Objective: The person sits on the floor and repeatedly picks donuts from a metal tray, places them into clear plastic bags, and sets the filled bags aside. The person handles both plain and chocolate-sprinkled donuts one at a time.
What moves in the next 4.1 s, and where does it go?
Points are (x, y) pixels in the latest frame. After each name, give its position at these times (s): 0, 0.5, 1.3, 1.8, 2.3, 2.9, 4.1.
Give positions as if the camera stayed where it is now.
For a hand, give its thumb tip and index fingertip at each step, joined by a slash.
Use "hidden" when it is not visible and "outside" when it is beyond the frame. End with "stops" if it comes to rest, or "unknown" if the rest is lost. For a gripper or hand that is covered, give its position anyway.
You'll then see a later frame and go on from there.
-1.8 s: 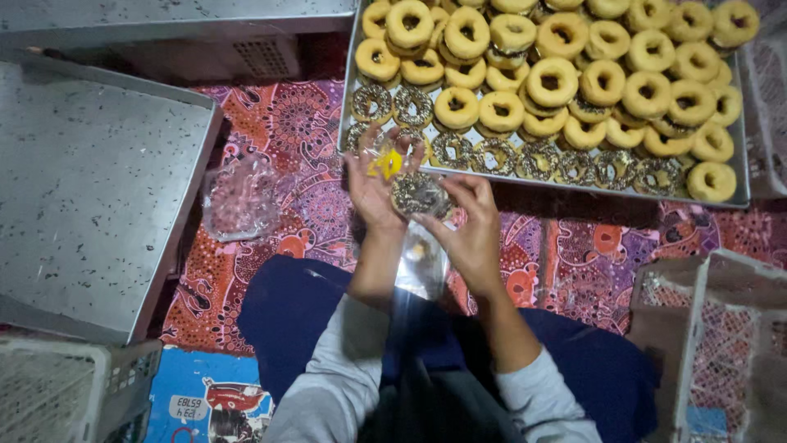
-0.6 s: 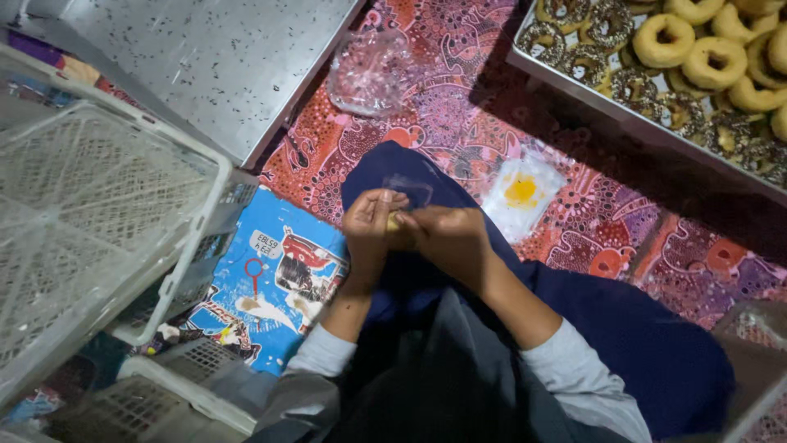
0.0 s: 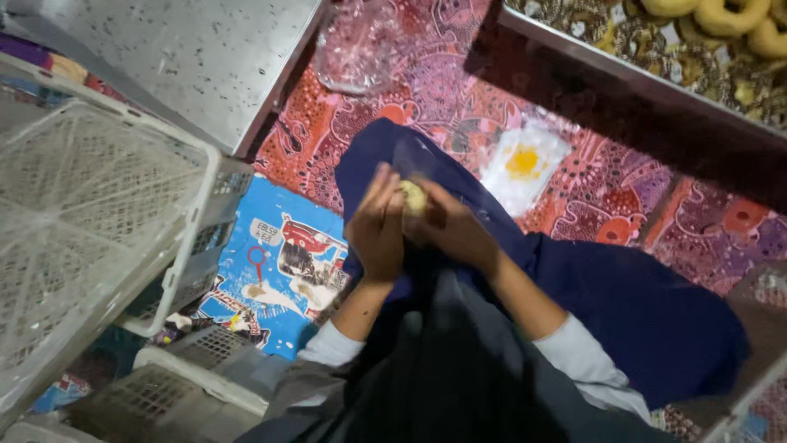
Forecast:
chocolate-sprinkled donut: (409, 199) (404, 167) (546, 192) (610, 203) stops
clear plastic bag with yellow logo: (411, 191) (404, 165) (545, 191) (608, 203) stops
clear plastic bag with yellow logo: hidden hidden (541, 169) (555, 155) (583, 120) (511, 81) (428, 186)
left hand: (383, 201)/(375, 182) (384, 192)/(387, 198) (532, 156)/(533, 154) (559, 145)/(563, 122) (572, 130)/(579, 117) (479, 58)/(498, 62) (407, 172)/(411, 168)
right hand: (414, 223)/(410, 187) (441, 181)/(443, 180) (606, 185)/(627, 177) (568, 145)/(567, 145) (590, 135)/(591, 124) (658, 10)/outside (458, 161)/(460, 155)

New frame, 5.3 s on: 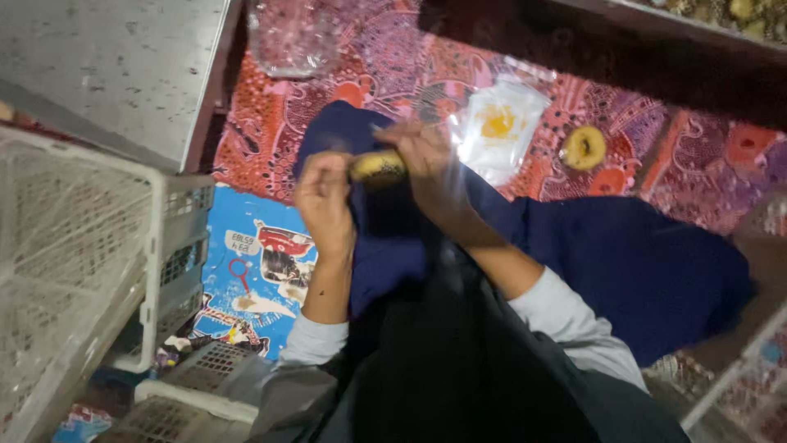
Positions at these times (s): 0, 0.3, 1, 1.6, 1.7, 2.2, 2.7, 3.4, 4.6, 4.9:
chocolate-sprinkled donut: (378, 167) (397, 163) (598, 155) stops
chocolate-sprinkled donut: hidden hidden hidden hidden hidden hidden hidden hidden (521, 55) (480, 93)
clear plastic bag with yellow logo: (378, 165) (396, 163) (595, 156) stops
clear plastic bag with yellow logo: hidden hidden hidden hidden hidden (515, 119) (530, 103) (526, 77) (510, 46) (472, 81)
stack of clear plastic bags: (499, 127) (499, 127) (513, 132) (520, 114) (517, 130) stops
left hand: (344, 161)/(351, 164) (380, 168)/(378, 181) (494, 147)/(477, 138) (450, 66)/(441, 50) (468, 89)/(467, 74) (508, 110)/(514, 107) (503, 73)/(506, 37) (511, 50)/(505, 39) (531, 115)/(490, 73) (497, 156)/(495, 149)
right hand: (398, 151)/(386, 141) (433, 168)/(447, 155) (614, 143)/(655, 136) (524, 135)/(533, 134) (522, 141)/(535, 138) (553, 122)/(572, 109) (551, 84)/(569, 62) (533, 103)/(534, 76) (514, 100)/(551, 34) (489, 130)/(506, 65)

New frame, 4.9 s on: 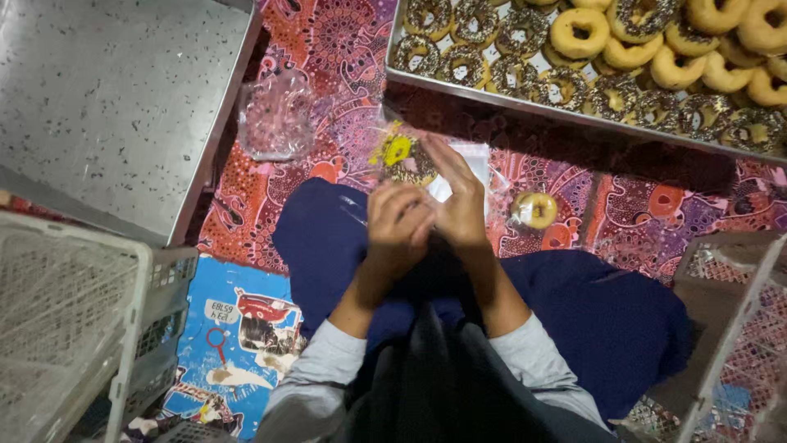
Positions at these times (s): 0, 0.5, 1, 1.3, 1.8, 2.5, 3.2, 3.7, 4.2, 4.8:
chocolate-sprinkled donut: (516, 204) (516, 204) (516, 204) (516, 204) hidden hidden (524, 226) outside hidden hidden
chocolate-sprinkled donut: (536, 210) (536, 210) (536, 210) (536, 210) (536, 210) (536, 210) (527, 221) (776, 401) hidden hidden
chocolate-sprinkled donut: (408, 162) (320, 244) (324, 246) (319, 249) (320, 222) (449, 224) (523, 217) (757, 401) hidden hidden
clear plastic bag with yellow logo: hidden hidden hidden hidden hidden hidden (524, 226) outside hidden hidden
clear plastic bag with yellow logo: (532, 210) (532, 210) (532, 210) (532, 210) (532, 210) (532, 210) (527, 221) (777, 399) hidden hidden
clear plastic bag with yellow logo: (401, 154) (323, 234) (324, 241) (320, 240) (321, 219) (450, 222) (523, 217) (756, 396) hidden hidden
clear plastic bag with yellow logo: hidden hidden hidden hidden hidden hidden hidden hidden (524, 225) (504, 186)
left hand: (429, 212)/(426, 206) (298, 238)/(308, 230) (305, 239)/(315, 235) (289, 251)/(276, 239) (298, 244)/(300, 242) (415, 230)/(412, 227) (521, 226)/(509, 219) (462, 201)/(473, 190) (542, 223)/(546, 222) (522, 217)/(507, 151)
right hand: (422, 191)/(426, 141) (329, 242)/(325, 239) (334, 200)/(322, 174) (339, 242)/(332, 227) (344, 224)/(346, 231) (467, 228)/(463, 222) (528, 213)/(534, 203) (766, 413)/(778, 397) (729, 416)/(747, 412) (541, 180)/(538, 178)

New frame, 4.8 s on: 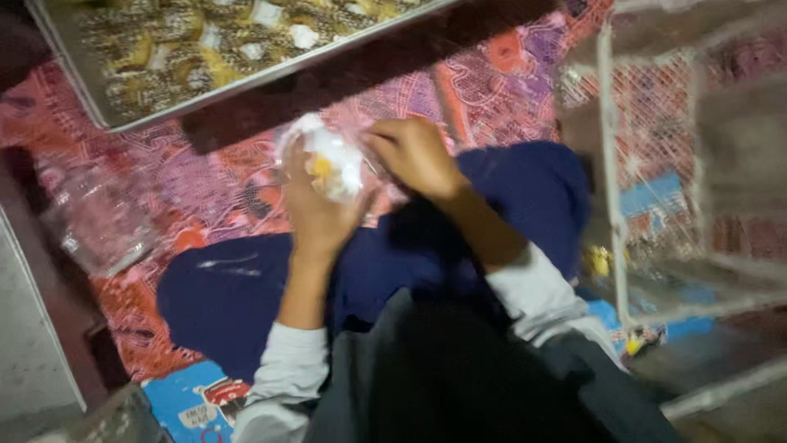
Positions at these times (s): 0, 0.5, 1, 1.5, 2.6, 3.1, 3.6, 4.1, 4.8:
chocolate-sprinkled donut: hidden hidden hidden hidden (254, 142) (241, 168) (219, 260) (194, 382) (261, 341)
clear plastic bag with yellow logo: (330, 170) (314, 182) (288, 187) (246, 117) (198, 122) (191, 143) (202, 260) (183, 371) (252, 337)
left hand: (367, 187)/(299, 140) (300, 172)/(299, 163) (251, 180)/(253, 174) (261, 165)/(226, 150) (134, 140)/(136, 84) (174, 154)/(219, 97) (228, 289)/(214, 283) (163, 371)/(167, 357) (182, 362)/(197, 342)
right hand: (361, 139)/(361, 135) (328, 149)/(321, 141) (279, 178)/(274, 170) (289, 167)/(270, 125) (263, 179)/(246, 120) (245, 199)/(221, 149) (254, 268)/(223, 235) (169, 399)/(146, 396) (235, 322)/(227, 320)

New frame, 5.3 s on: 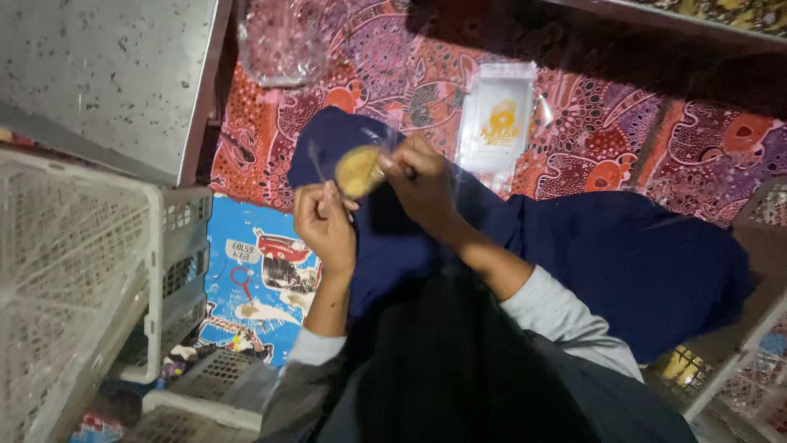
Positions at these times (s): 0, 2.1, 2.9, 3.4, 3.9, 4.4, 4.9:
chocolate-sprinkled donut: (360, 171) (564, 141) stops
chocolate-sprinkled donut: hidden hidden (401, 82) (317, 217) (315, 195) (371, 169) (416, 154)
clear plastic bag with yellow logo: (358, 166) (560, 140) stops
clear plastic bag with yellow logo: hidden (466, 2) (399, 78) (320, 200) (312, 180) (369, 165) (416, 154)
left hand: (332, 181)/(336, 195) (397, 12)/(435, 9) (452, 160)/(414, 98) (326, 174)/(330, 162) (309, 190)/(317, 166) (325, 166)/(338, 167) (394, 179)/(391, 177)

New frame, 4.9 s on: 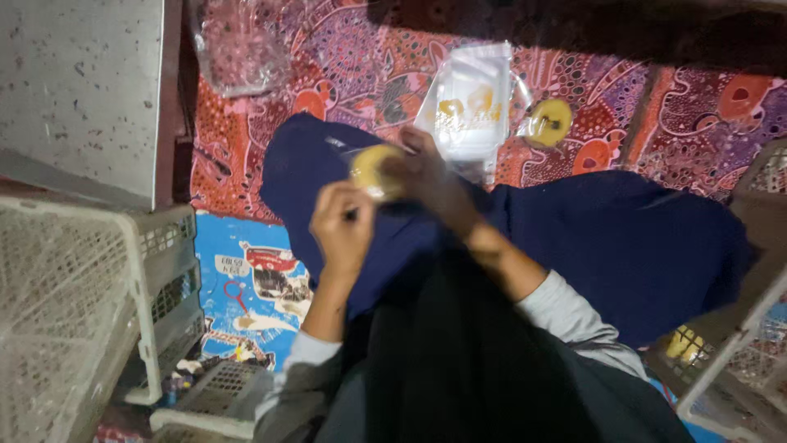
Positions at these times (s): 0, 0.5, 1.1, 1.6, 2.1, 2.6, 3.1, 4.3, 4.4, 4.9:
chocolate-sprinkled donut: (379, 172) (467, 154) (558, 134) stops
chocolate-sprinkled donut: hidden hidden hidden hidden outside (455, 50) (481, 84) (335, 208) (324, 217) (341, 226)
clear plastic bag with yellow logo: (379, 172) (466, 154) (557, 134) stops
clear plastic bag with yellow logo: hidden (477, 101) (473, 102) (488, 28) (432, 28) (432, 27) (474, 66) (301, 221) (320, 211) (338, 213)
left hand: (366, 192)/(362, 191) (464, 87)/(467, 83) (424, 67)/(423, 31) (480, 83)/(471, 64) (393, 8)/(419, 7) (365, 17)/outside (418, 38)/outside (305, 205)/(310, 192) (295, 210)/(305, 197) (294, 204)/(309, 192)
right hand: (400, 163)/(405, 150) (548, 93)/(570, 74) (491, 87)/(498, 90) (474, 100)/(485, 63) outside (463, 93)/(494, 32) (474, 119)/(505, 58) (299, 209)/(283, 187) (314, 169)/(312, 150) (347, 196)/(329, 196)

